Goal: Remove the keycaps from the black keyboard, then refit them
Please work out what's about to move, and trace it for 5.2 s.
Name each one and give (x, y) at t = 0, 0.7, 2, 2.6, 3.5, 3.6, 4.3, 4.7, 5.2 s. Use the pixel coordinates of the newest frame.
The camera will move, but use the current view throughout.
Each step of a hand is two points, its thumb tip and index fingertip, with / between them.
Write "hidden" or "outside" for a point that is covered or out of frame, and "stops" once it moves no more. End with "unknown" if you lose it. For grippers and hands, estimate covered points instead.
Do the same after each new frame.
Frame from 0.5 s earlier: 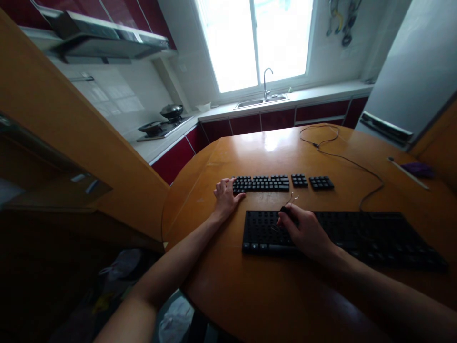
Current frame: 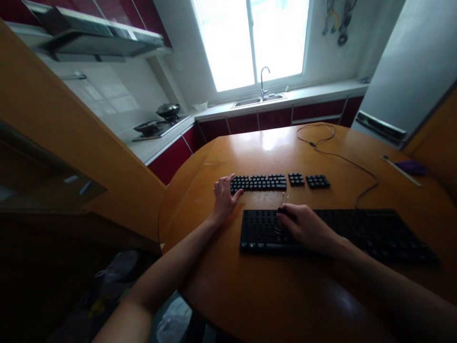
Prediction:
wire keycap puller with black handle: (282, 210) (275, 217) (289, 200) (290, 199) (285, 213) (282, 223) (286, 218) (291, 205) (293, 202)
black keycap: hidden hidden (270, 206) (239, 192) hidden hidden hidden hidden hidden
left hand: (242, 190)/(236, 177) (271, 220)/(271, 220) (270, 208)/(268, 202) (246, 196)/(244, 187) (262, 204)/(263, 197) (272, 222)/(275, 217) (290, 250)/(284, 237) (285, 227)/(282, 216) (281, 220)/(287, 215)
right hand: (278, 216)/(284, 225) (275, 228)/(276, 232) (285, 204)/(284, 211) (285, 204)/(285, 212) (283, 219)/(288, 227) (284, 228)/(286, 235) (284, 225)/(285, 230) (288, 209)/(288, 214) (288, 205)/(289, 212)

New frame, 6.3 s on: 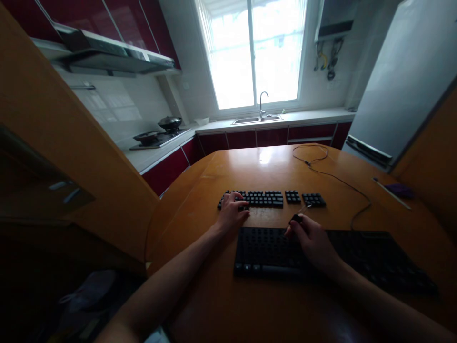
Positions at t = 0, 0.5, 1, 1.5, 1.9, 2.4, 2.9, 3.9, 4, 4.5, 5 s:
wire keycap puller with black handle: (296, 218) (296, 218) (294, 227) (291, 244) (291, 245) (289, 239) (288, 237) (294, 223) (294, 223) (297, 220) (298, 219)
black keycap: hidden hidden hidden hidden hidden hidden hidden (287, 237) (287, 238) (246, 207) (245, 206)
left hand: (249, 212)/(249, 206) (247, 210)/(246, 200) (252, 209)/(252, 201) (288, 266)/(284, 253) (295, 271)/(286, 259) (294, 274)/(288, 260) (293, 269)/(288, 259) (284, 244)/(290, 237) (286, 247)/(290, 240) (255, 210)/(254, 206) (251, 210)/(251, 203)
right hand: (290, 221)/(289, 232) (291, 220)/(290, 231) (290, 233)/(296, 243) (291, 254)/(294, 260) (292, 256)/(294, 261) (293, 252)/(292, 256) (291, 247)/(292, 253) (291, 228)/(290, 232) (291, 228)/(291, 234) (292, 224)/(295, 232) (294, 224)/(296, 232)

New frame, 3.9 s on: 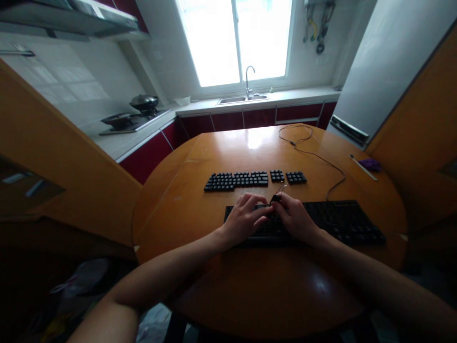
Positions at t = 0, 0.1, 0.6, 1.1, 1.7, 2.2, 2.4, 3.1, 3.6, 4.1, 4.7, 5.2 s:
wire keycap puller with black handle: (276, 199) (275, 199) (278, 196) (279, 195) (283, 203) (279, 219) (276, 212) (280, 196) (281, 194) stops
black keycap: (268, 212) (269, 212) (232, 189) (230, 188) hidden hidden hidden hidden hidden hidden hidden hidden
black keycap: hidden hidden hidden hidden hidden hidden hidden (273, 211) (269, 209) (237, 187) (234, 187) hidden
left hand: (266, 218)/(271, 212) (268, 220)/(272, 214) (240, 191)/(240, 187) (237, 191)/(236, 184) (238, 190)/(236, 178) (272, 227)/(272, 221) (281, 238)/(275, 228) (272, 218)/(275, 209) (270, 212)/(271, 207) (243, 189)/(243, 186) (242, 190)/(241, 185) (242, 190)/(237, 183)
right hand: (272, 204)/(271, 207) (272, 203)/(273, 208) (273, 200)/(276, 206) (275, 199)/(277, 207) (279, 209)/(283, 216) (280, 227)/(283, 231) (277, 222)/(277, 227) (275, 201)/(276, 205) (276, 197)/(278, 203) stops

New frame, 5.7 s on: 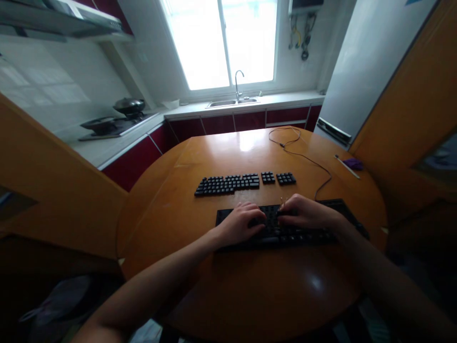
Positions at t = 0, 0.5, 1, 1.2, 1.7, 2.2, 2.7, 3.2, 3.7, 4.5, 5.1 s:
wire keycap puller with black handle: (280, 212) (271, 213) (273, 197) (273, 196) (276, 192) (276, 192) (277, 192) (283, 208) (279, 216) (277, 193) (277, 192)
black keycap: hidden hidden (267, 212) (267, 211) (243, 189) (233, 191) hidden hidden hidden hidden hidden
left hand: (265, 227)/(265, 222) (280, 239)/(278, 231) (266, 218)/(268, 211) (263, 215)/(270, 209) (246, 191)/(245, 188) (239, 195)/(239, 190) (238, 194)/(237, 184) (246, 194)/(246, 187) (279, 239)/(276, 228) (270, 212)/(269, 205) (269, 210)/(271, 209)
right hand: (280, 222)/(284, 228) (272, 222)/(274, 228) (269, 201)/(271, 206) (269, 200)/(271, 206) (269, 195)/(272, 203) (269, 195)/(272, 202) (270, 195)/(273, 202) (281, 218)/(288, 222) (285, 225)/(285, 230) (273, 197)/(274, 201) (273, 195)/(276, 203)

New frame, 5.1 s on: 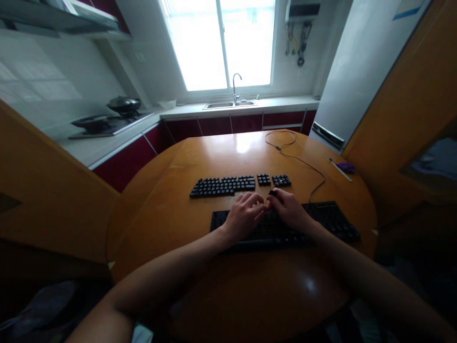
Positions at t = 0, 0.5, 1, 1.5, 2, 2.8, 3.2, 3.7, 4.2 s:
wire keycap puller with black handle: (273, 193) (276, 191) (277, 191) (276, 192) (276, 191) (276, 192) (292, 197) (285, 223) (290, 215)
black keycap: (266, 208) (266, 209) (269, 210) (268, 209) (234, 192) hidden hidden hidden hidden
left hand: (265, 212)/(266, 211) (265, 212)/(268, 206) (269, 214)/(271, 206) (268, 212)/(269, 208) (239, 196)/(238, 192) (238, 195)/(236, 184) (241, 191)/(240, 182) (284, 239)/(282, 229) (289, 237)/(287, 229)
right hand: (269, 197)/(271, 204) (269, 191)/(273, 200) (268, 193)/(272, 199) (268, 193)/(272, 201) (268, 193)/(271, 202) (269, 194)/(271, 203) (287, 203)/(287, 207) (286, 228)/(283, 232) (286, 212)/(288, 220)

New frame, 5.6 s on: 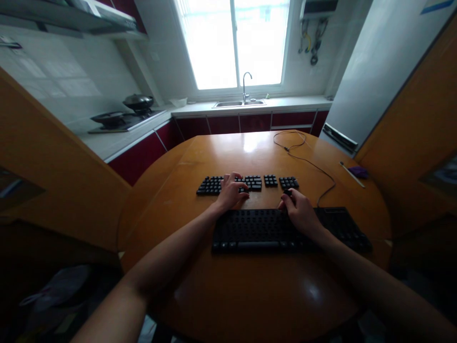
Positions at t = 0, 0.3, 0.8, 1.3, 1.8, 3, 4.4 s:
black keycap: (243, 191) (243, 190) (254, 193) (250, 194) (245, 188) hidden hidden

